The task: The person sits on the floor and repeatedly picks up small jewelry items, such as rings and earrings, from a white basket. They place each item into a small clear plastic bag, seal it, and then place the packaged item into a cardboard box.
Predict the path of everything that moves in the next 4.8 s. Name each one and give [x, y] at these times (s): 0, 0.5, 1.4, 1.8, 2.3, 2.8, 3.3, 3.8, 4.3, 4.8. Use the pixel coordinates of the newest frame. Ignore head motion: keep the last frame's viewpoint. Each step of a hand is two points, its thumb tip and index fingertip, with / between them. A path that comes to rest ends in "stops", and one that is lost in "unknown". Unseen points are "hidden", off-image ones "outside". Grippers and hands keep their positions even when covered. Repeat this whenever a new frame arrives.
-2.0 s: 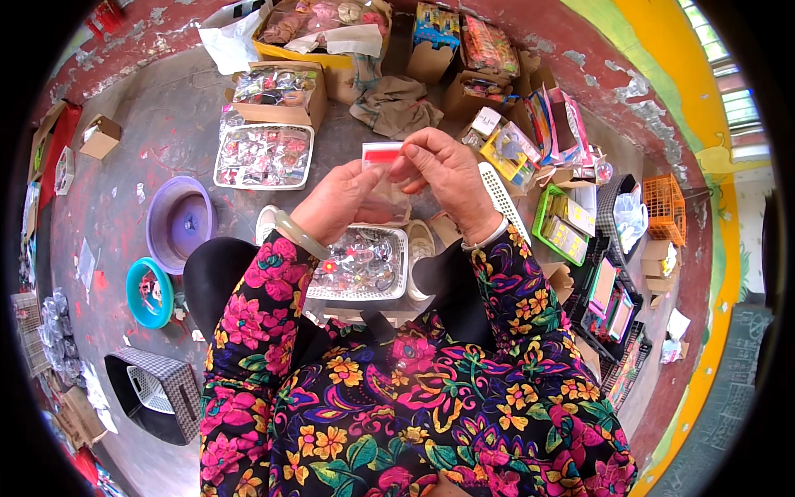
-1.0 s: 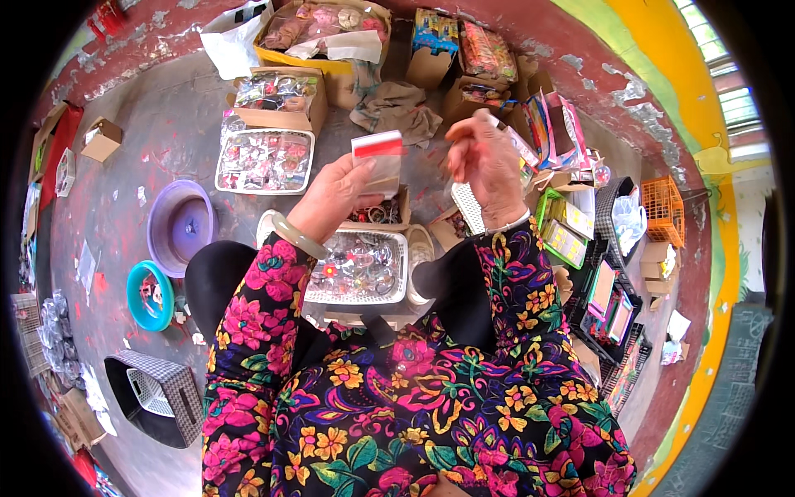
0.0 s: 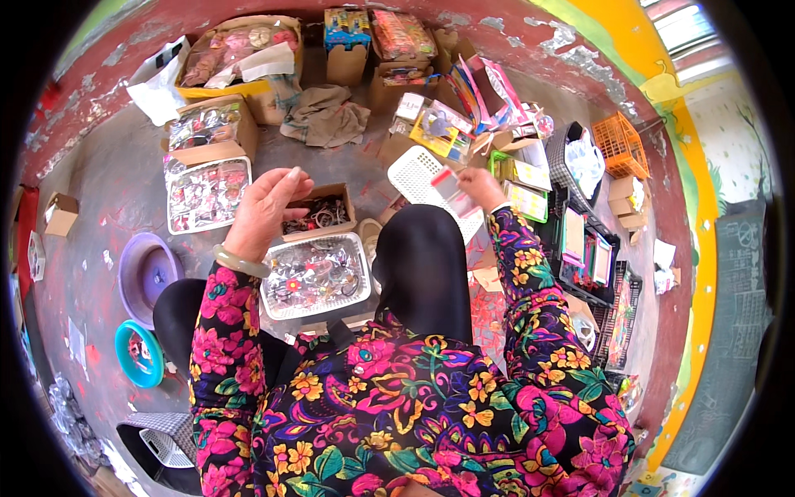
stack of clear bags with red strips: [452, 191] [435, 195] stops
small clear plastic bag: hidden hidden [309, 167] [297, 175] [292, 177] [305, 193] [309, 188] [293, 177] [288, 172] [300, 175]
red adhesive backing strip: hidden hidden [303, 154] [288, 161] [283, 159] [297, 172] [310, 170] [287, 157] [285, 154] [297, 149]
left hand: [292, 172]/[304, 176] [304, 174]/[314, 179] [278, 179]/[278, 172] [281, 171]/[288, 171] [277, 169]/[283, 170] [301, 185]/[307, 179] [287, 174]/[305, 171] [274, 163]/[292, 156] [276, 161]/[291, 152] [286, 164]/[294, 152]
right hand: [459, 183]/[460, 180] [445, 143]/[439, 154] [315, 160]/[313, 163] [309, 168]/[309, 167] [302, 168]/[302, 169] [315, 174]/[312, 170] [306, 169]/[301, 139] [300, 176]/[294, 167] [293, 176]/[290, 168] [293, 187]/[295, 178]

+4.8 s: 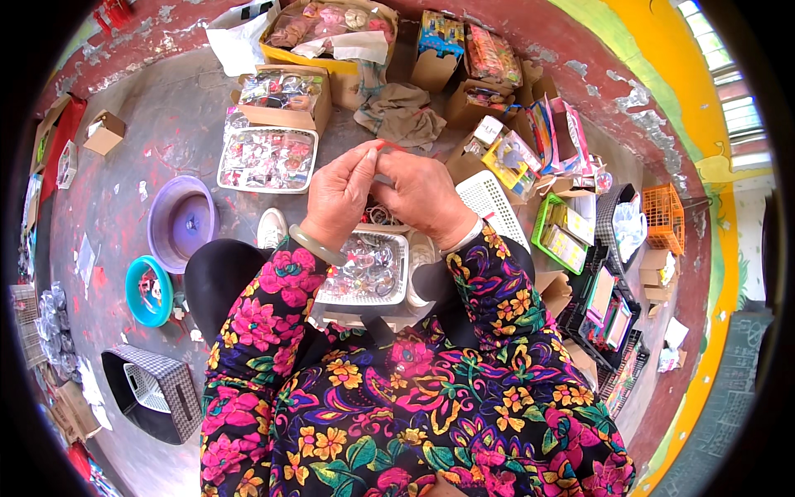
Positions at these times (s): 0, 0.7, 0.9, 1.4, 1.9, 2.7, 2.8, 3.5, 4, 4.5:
small clear plastic bag: [383, 171] [380, 178] [377, 190] [381, 186] [375, 183] [345, 154] [341, 154] [326, 169] [323, 155] [355, 169]
pink cord bracelet with blue charm: hidden hidden hidden hidden hidden hidden hidden hidden [368, 184] [402, 159]
red adhesive backing strip: [386, 145] [395, 151] [394, 151] [390, 154] [374, 147] [347, 138] [343, 138] [327, 157] [323, 139] [355, 155]
left hand: [372, 157]/[381, 146] [371, 174]/[377, 149] [370, 183]/[382, 164] [377, 177]/[383, 162] [368, 168]/[374, 162] [329, 152]/[337, 145] [323, 154]/[333, 146] [304, 173]/[320, 163] [306, 159]/[318, 151] [343, 169]/[352, 168]
right hand: [373, 181]/[376, 173] [387, 178]/[379, 168] [387, 186]/[381, 181] [388, 180]/[376, 170] [384, 176]/[365, 162] [394, 175]/[387, 172] [392, 187]/[384, 187] [381, 217]/[383, 215] [369, 178]/[369, 182] [425, 139]/[413, 166]

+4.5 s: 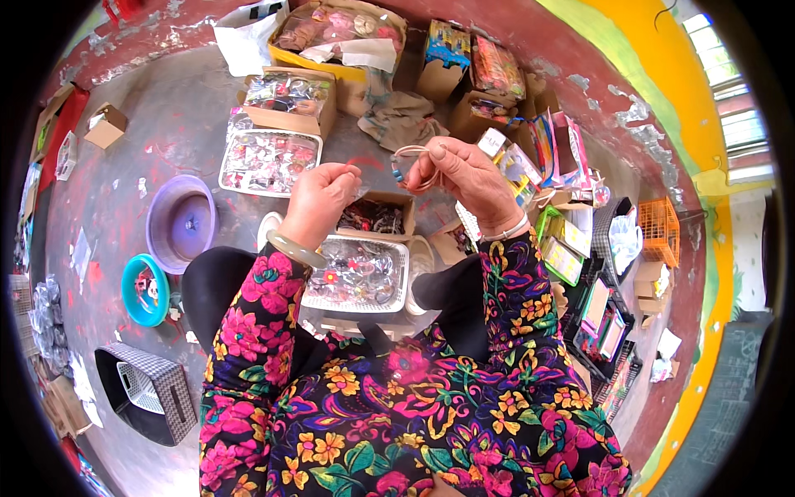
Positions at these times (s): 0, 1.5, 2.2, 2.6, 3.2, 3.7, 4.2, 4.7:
small clear plastic bag: [363, 175] [387, 202] [384, 197] [384, 194] [382, 198] [381, 188] stops
pink cord bracelet with blue charm: [414, 168] [391, 200] [388, 195] [388, 193] [383, 198] stops
red adhesive backing strip: [364, 162] [384, 184] [382, 176] [382, 173] [375, 170] stops
left hand: [351, 175]/[360, 174] [379, 188]/[391, 188] [373, 178]/[391, 182] [373, 176]/[391, 177] [369, 173]/[388, 175] [362, 167]/[384, 166] stops
right hand: [437, 149]/[423, 175] [401, 192]/[397, 187] [407, 180]/[401, 171] [410, 179]/[406, 174] [401, 187]/[390, 181] [414, 172]/[395, 165] [407, 185]/[393, 184] [396, 191]/[389, 182]

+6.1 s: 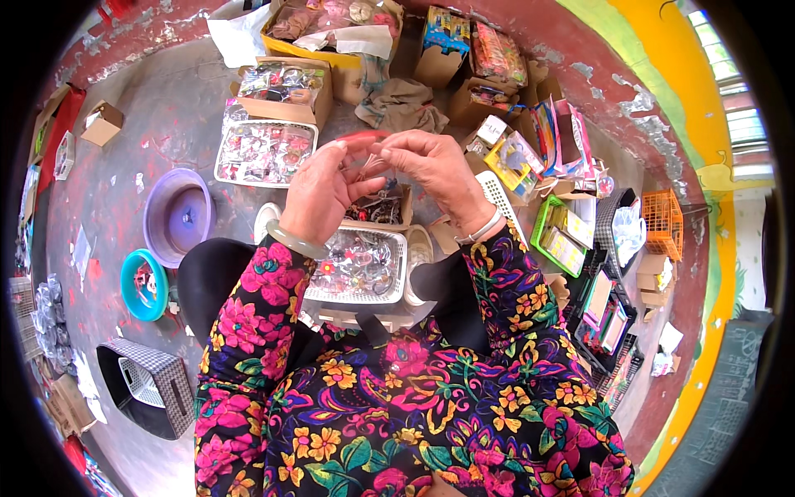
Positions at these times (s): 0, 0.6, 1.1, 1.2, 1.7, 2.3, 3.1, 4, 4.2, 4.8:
red adhesive backing strip: [363, 135] [360, 116] [351, 116] [347, 117] [345, 119] [353, 133] hidden hidden hidden hidden
left hand: [336, 142]/[366, 136] [358, 159]/[366, 156] [346, 147]/[358, 143] [342, 146]/[357, 143] [334, 142]/[351, 137] [342, 148]/[356, 140] [374, 178]/[380, 167] [369, 177]/[376, 169] stops
right hand: [386, 154]/[382, 157] [394, 143]/[388, 149] [388, 155]/[383, 159] [389, 155]/[383, 159] [386, 153]/[381, 160] [400, 146]/[397, 133] [379, 171]/[379, 163] [377, 176]/[380, 169] stops

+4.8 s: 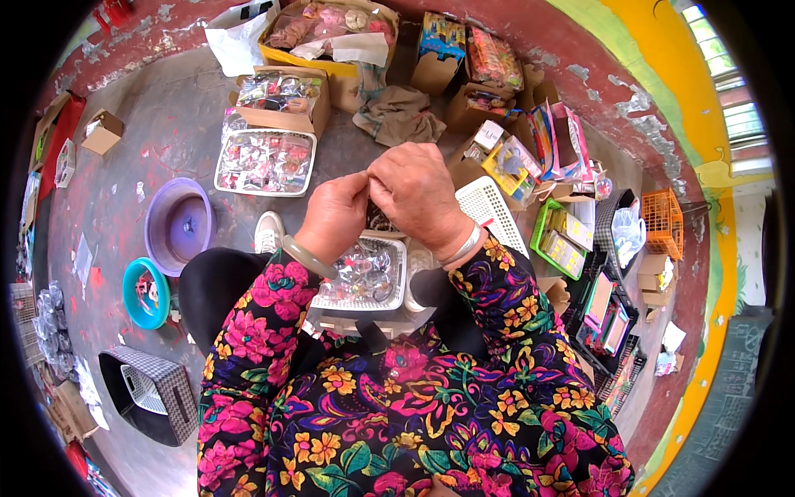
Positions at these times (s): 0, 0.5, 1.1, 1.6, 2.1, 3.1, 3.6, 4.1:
red adhesive backing strip: hidden [381, 168] [458, 158] [531, 301] hidden hidden hidden hidden
left hand: [368, 185]/[372, 180] [367, 174]/[381, 170] [351, 155]/[371, 155] [349, 152]/[368, 155] [355, 155]/[372, 158] stops
right hand: [377, 184]/[381, 178] [391, 164]/[388, 163] [484, 156]/[481, 147] [541, 300]/[539, 297] [518, 339]/[518, 337] [532, 338]/[519, 336] [533, 333]/[526, 329] [533, 337]/[527, 332]

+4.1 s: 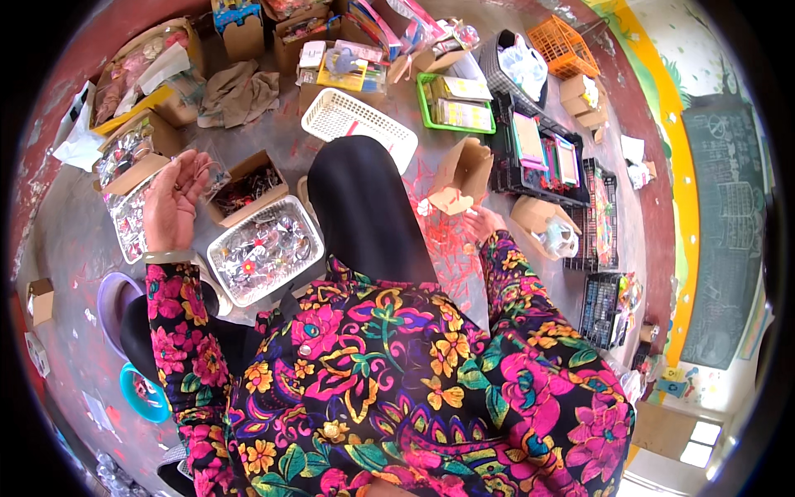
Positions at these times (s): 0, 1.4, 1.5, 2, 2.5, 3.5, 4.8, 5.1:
pink cord bracelet with blue charm: hidden [187, 162] [189, 162] [201, 165] [202, 164] [201, 174] [189, 160] [185, 146]
right hand: [484, 209]/[477, 207] [187, 138]/[184, 141] [189, 135]/[186, 137] [191, 134]/[190, 140] [194, 136]/[189, 139] [210, 138]/[192, 148] [195, 133]/[191, 134] [201, 133]/[199, 128]

